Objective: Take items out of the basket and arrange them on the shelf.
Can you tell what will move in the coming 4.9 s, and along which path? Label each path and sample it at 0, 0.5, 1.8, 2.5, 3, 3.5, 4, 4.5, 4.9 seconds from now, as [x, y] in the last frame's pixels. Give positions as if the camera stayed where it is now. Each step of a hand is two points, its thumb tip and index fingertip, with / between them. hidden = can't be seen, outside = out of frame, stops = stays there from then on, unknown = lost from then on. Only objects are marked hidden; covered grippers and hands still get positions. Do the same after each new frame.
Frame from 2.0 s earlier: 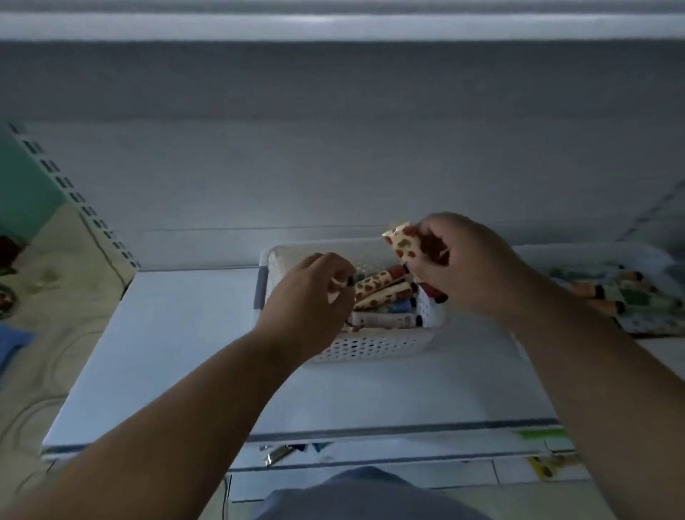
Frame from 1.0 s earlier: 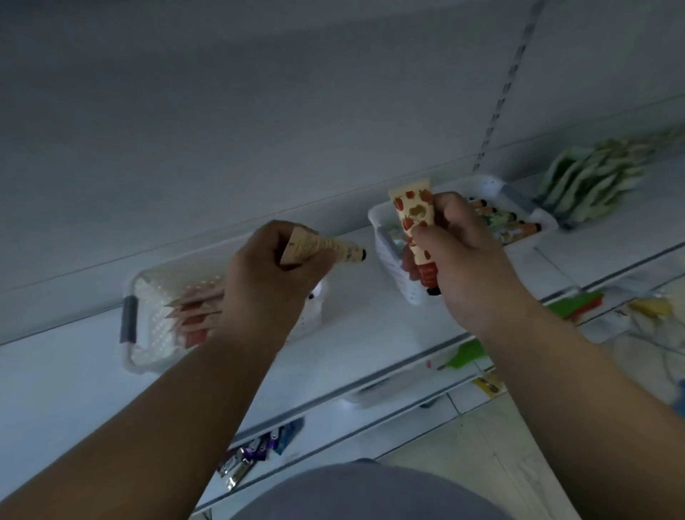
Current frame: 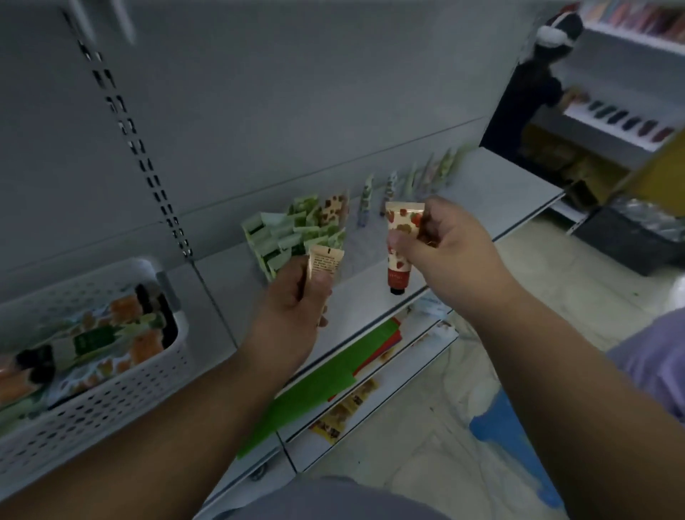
strawberry-print cream tube: [401, 244] [361, 195] hidden hidden hidden hidden hidden hidden hidden
strawberry-print cream tube: [321, 279] [335, 257] [348, 219] [346, 215] hidden hidden hidden hidden hidden
left hand: [322, 271]/[332, 282] [348, 260]/[334, 257] [358, 288]/[339, 278] [358, 287]/[344, 276] [267, 392]/[244, 376] outside outside outside outside
right hand: [390, 229]/[399, 228] [365, 180]/[362, 180] [346, 214]/[344, 211] [346, 214]/[340, 200] [252, 322]/[218, 286] unknown

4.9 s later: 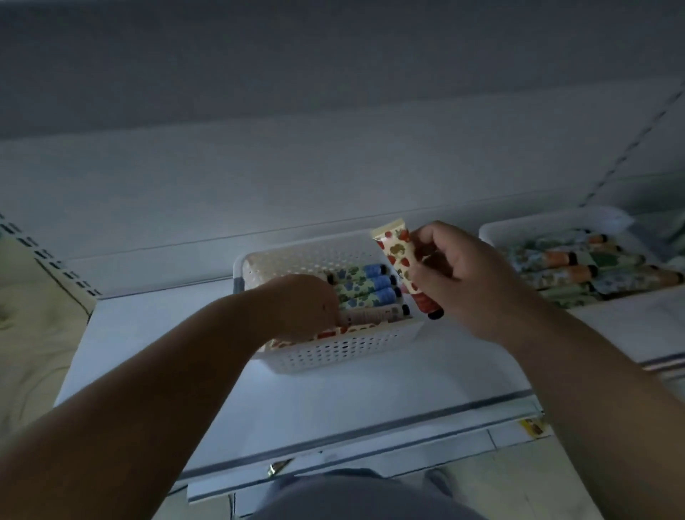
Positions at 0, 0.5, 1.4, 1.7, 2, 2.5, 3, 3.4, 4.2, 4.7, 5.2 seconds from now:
strawberry-print cream tube: [406, 266] [422, 265] outside outside outside outside outside hidden hidden hidden hidden
strawberry-print cream tube: [330, 331] [295, 338] outside outside outside outside outside outside outside hidden hidden
left hand: [337, 310]/[334, 318] [333, 322]/[338, 332] outside outside outside outside outside outside outside outside [509, 449]/[485, 423]
right hand: [408, 263]/[401, 258] [427, 264]/[417, 255] outside outside outside outside outside outside outside outside [595, 365]/[577, 336]

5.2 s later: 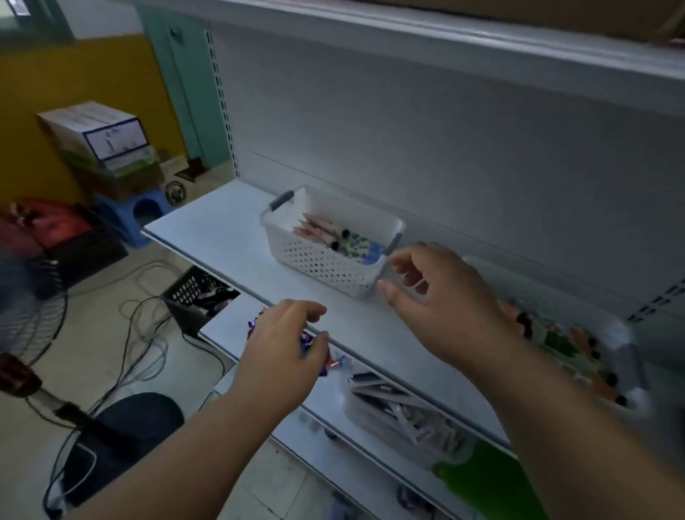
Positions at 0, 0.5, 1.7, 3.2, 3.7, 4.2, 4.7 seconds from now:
strawberry-print cream tube: hidden hidden [368, 224] outside outside outside outside
pink tube with red label: hidden hidden [349, 263] outside outside outside outside
left hand: [324, 332]/[325, 310] [292, 218]/[301, 209] [336, 253]/[349, 252] outside outside outside outside
right hand: [379, 280]/[385, 263] [342, 228]/[338, 226] [390, 179]/[356, 218] outside outside outside outside

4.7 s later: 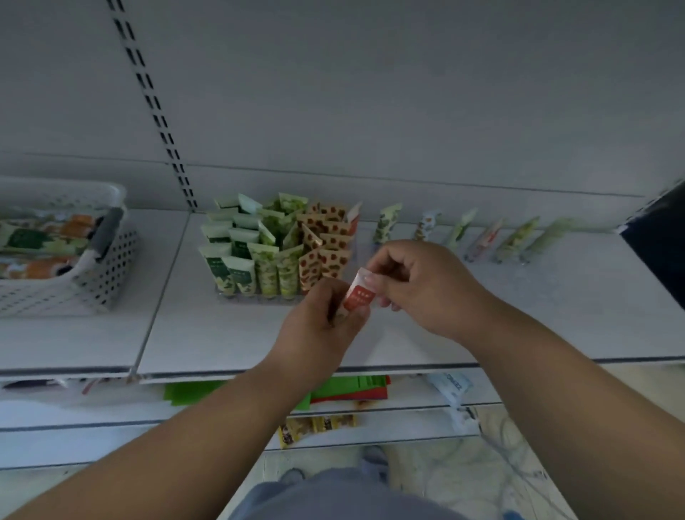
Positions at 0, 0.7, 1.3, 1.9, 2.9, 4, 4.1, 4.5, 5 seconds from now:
pink tube with red label: [358, 296] [372, 228] hidden hidden hidden hidden hidden hidden hidden
left hand: [365, 305]/[356, 303] [367, 314]/[361, 295] [343, 321]/[333, 309] outside outside outside outside outside outside
right hand: [362, 274]/[369, 279] [371, 203]/[380, 208] [350, 242]/[353, 221] outside outside outside outside outside outside

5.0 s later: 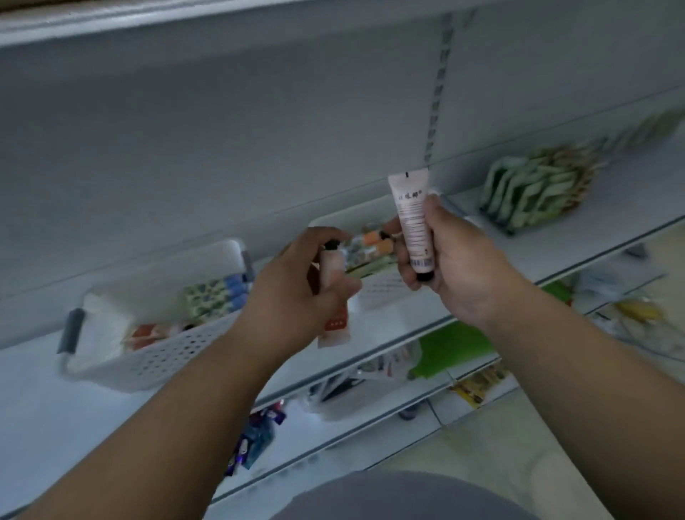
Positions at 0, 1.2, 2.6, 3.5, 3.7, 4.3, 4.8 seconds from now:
pink tube with red label: [414, 225] [661, 141] [586, 161] hidden hidden hidden hidden
pink tube with red label: [333, 296] [614, 181] [599, 158] hidden hidden hidden hidden
left hand: [359, 277]/[351, 239] [616, 197]/[620, 192] [630, 209]/[607, 194] [576, 268]/[551, 257] [506, 329]/[481, 314] [267, 374]/[235, 361] [90, 354]/[71, 335]
right hand: [424, 195]/[388, 232] [659, 134]/[657, 131] [605, 148]/[600, 151] [630, 185]/[601, 163] [560, 247]/[528, 218] [272, 299]/[260, 275] [151, 321]/[143, 309]

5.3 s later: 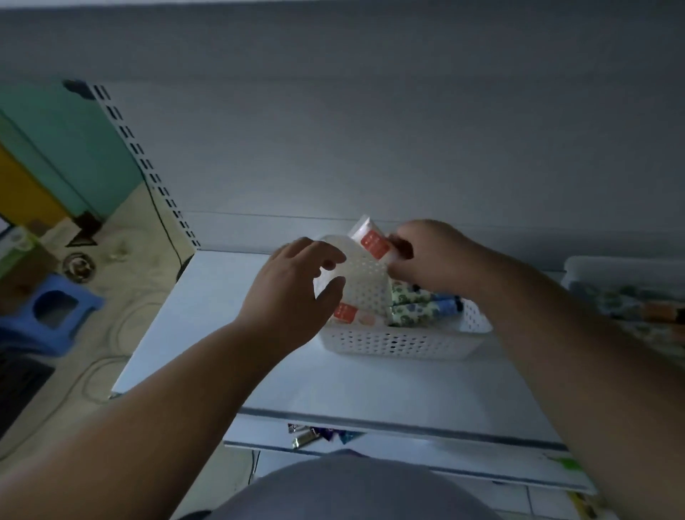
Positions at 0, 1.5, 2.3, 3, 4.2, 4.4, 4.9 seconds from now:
pink tube with red label: [377, 243] outside outside outside outside hidden hidden
pink tube with red label: [354, 315] outside outside outside outside hidden hidden
left hand: [340, 277]/[342, 258] outside outside outside outside outside outside
right hand: [386, 268]/[390, 263] outside outside outside outside outside outside

